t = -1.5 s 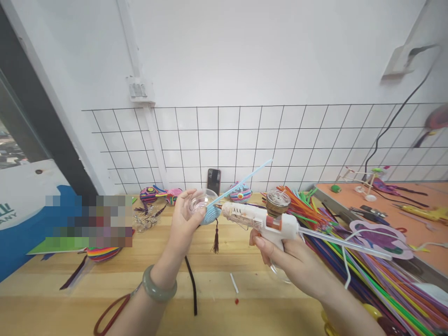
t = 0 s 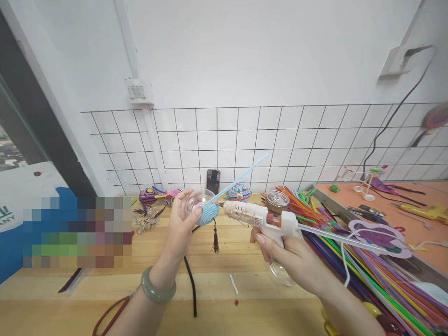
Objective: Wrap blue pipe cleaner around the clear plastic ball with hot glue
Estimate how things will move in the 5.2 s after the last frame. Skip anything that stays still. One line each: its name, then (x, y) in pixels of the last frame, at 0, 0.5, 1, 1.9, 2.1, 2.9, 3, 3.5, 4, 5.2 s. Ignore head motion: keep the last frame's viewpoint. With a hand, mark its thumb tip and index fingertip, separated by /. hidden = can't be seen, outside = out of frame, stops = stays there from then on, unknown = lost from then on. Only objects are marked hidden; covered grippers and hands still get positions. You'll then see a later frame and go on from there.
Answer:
clear plastic ball with blue pipe cleaner and tassel: (203, 207) (186, 201) (209, 210) (229, 227) (229, 226) (231, 228) (231, 229) (230, 227) (229, 225) (239, 228)
white hot glue gun: (265, 221) (240, 240) (229, 277) stops
left hand: (200, 207)/(192, 193) (183, 196)/(174, 189) (207, 207)/(198, 196) (228, 221)/(220, 207) (226, 221)/(219, 206) (222, 219)/(225, 210) (221, 219)/(225, 210) (221, 219)/(226, 210) (218, 216)/(223, 204) (221, 212)/(234, 216)
right hand: (257, 234)/(265, 254) (245, 246)/(241, 244) (237, 258)/(232, 249) (261, 231)/(247, 223) (259, 233)/(245, 224) (256, 237)/(241, 223) (257, 238)/(241, 223) (253, 238)/(242, 220) (245, 248)/(238, 215) (244, 241)/(243, 211)

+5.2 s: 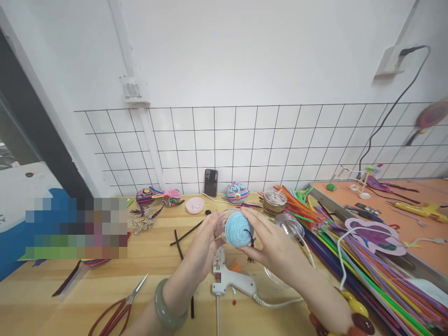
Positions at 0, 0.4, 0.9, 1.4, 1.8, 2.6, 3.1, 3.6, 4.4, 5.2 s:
clear plastic ball with blue pipe cleaner and tassel: (236, 228) (239, 229) (240, 228) (238, 226) (238, 225) (233, 234) (231, 242) (223, 237) (243, 253) (193, 205)
left hand: (218, 212)/(231, 216) (237, 226)/(237, 218) (248, 241)/(246, 218) (242, 235)/(235, 212) (240, 241)/(232, 211) (235, 259)/(227, 210) (242, 269)/(237, 225) (231, 263)/(223, 220) (255, 285)/(244, 239) (198, 205)/(188, 197)
right hand: (241, 241)/(240, 211) (242, 244)/(240, 212) (244, 241)/(242, 213) (243, 244)/(242, 215) (245, 242)/(243, 214) (242, 248)/(237, 218) (242, 259)/(233, 227) (242, 260)/(238, 215) (249, 246)/(241, 248) (253, 286)/(242, 275)

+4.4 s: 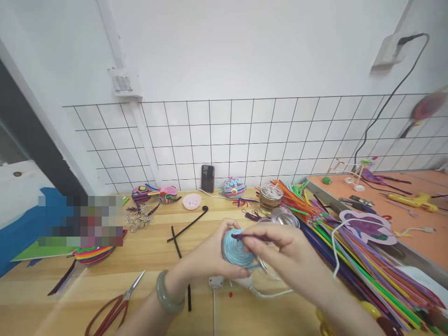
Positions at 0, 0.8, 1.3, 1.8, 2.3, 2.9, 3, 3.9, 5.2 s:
clear plastic ball with blue pipe cleaner and tassel: (238, 247) (187, 201) (181, 199) (199, 208) (202, 210) (205, 213) (205, 212) (205, 211) hidden
white hot glue gun: (222, 279) (221, 268) (222, 254) (290, 197) (279, 220) (277, 224) stops
left hand: (249, 278)/(239, 233) (192, 201)/(183, 193) (191, 207)/(171, 192) (205, 222)/(189, 197) unknown
right hand: (243, 241)/(235, 242) (249, 278)/(238, 268) (239, 259)/(232, 255) (282, 209)/(295, 243) (276, 236)/(302, 267) (272, 242)/(297, 267) (271, 242)/(294, 266) (271, 248)/(295, 266) (272, 250)/(297, 268)

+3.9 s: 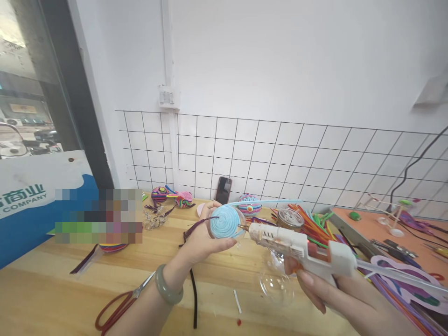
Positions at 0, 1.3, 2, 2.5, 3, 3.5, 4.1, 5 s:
clear plastic ball with blue pipe cleaner and tassel: (227, 223) hidden (226, 224) (226, 224) (222, 220) (205, 205) (230, 223) (238, 231)
white hot glue gun: (303, 252) (304, 255) (304, 255) (305, 254) (264, 275) (233, 290) (233, 310) (233, 310)

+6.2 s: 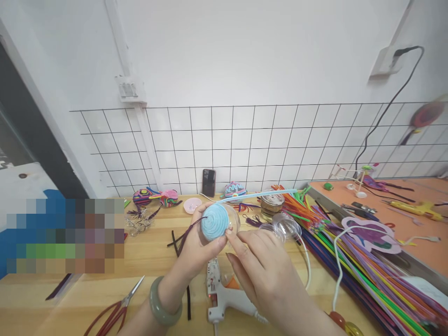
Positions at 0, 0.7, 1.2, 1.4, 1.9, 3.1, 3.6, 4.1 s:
clear plastic ball with blue pipe cleaner and tassel: (218, 222) (225, 228) stops
left hand: (227, 235)/(214, 206) (236, 244)/(224, 212) (236, 246)/(226, 213) (237, 246)/(226, 213) (238, 246)/(227, 213) (233, 244)/(226, 215) stops
right hand: (237, 252)/(224, 233) (241, 239)/(243, 242) (241, 238)/(243, 242) (241, 239)/(243, 242) (240, 239)/(243, 241) (239, 235)/(242, 238) (238, 237)/(242, 239) (236, 240)/(242, 240)

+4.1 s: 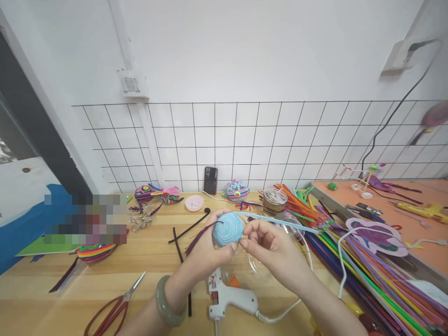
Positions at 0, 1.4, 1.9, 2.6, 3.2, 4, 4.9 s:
clear plastic ball with blue pipe cleaner and tassel: (228, 230) (228, 230) (229, 231) (229, 232) (228, 231) (234, 237) (232, 237)
left hand: (236, 244)/(230, 215) (237, 244)/(230, 215) (235, 246)/(230, 215) (236, 248)/(230, 216) (237, 246)/(229, 215) (233, 256)/(236, 218) (236, 251)/(232, 217)
right hand: (238, 239)/(244, 239) (239, 241)/(244, 241) (240, 242)/(245, 242) (241, 244)/(247, 243) (243, 241)/(245, 242) (261, 234)/(246, 230) (257, 238)/(242, 229)

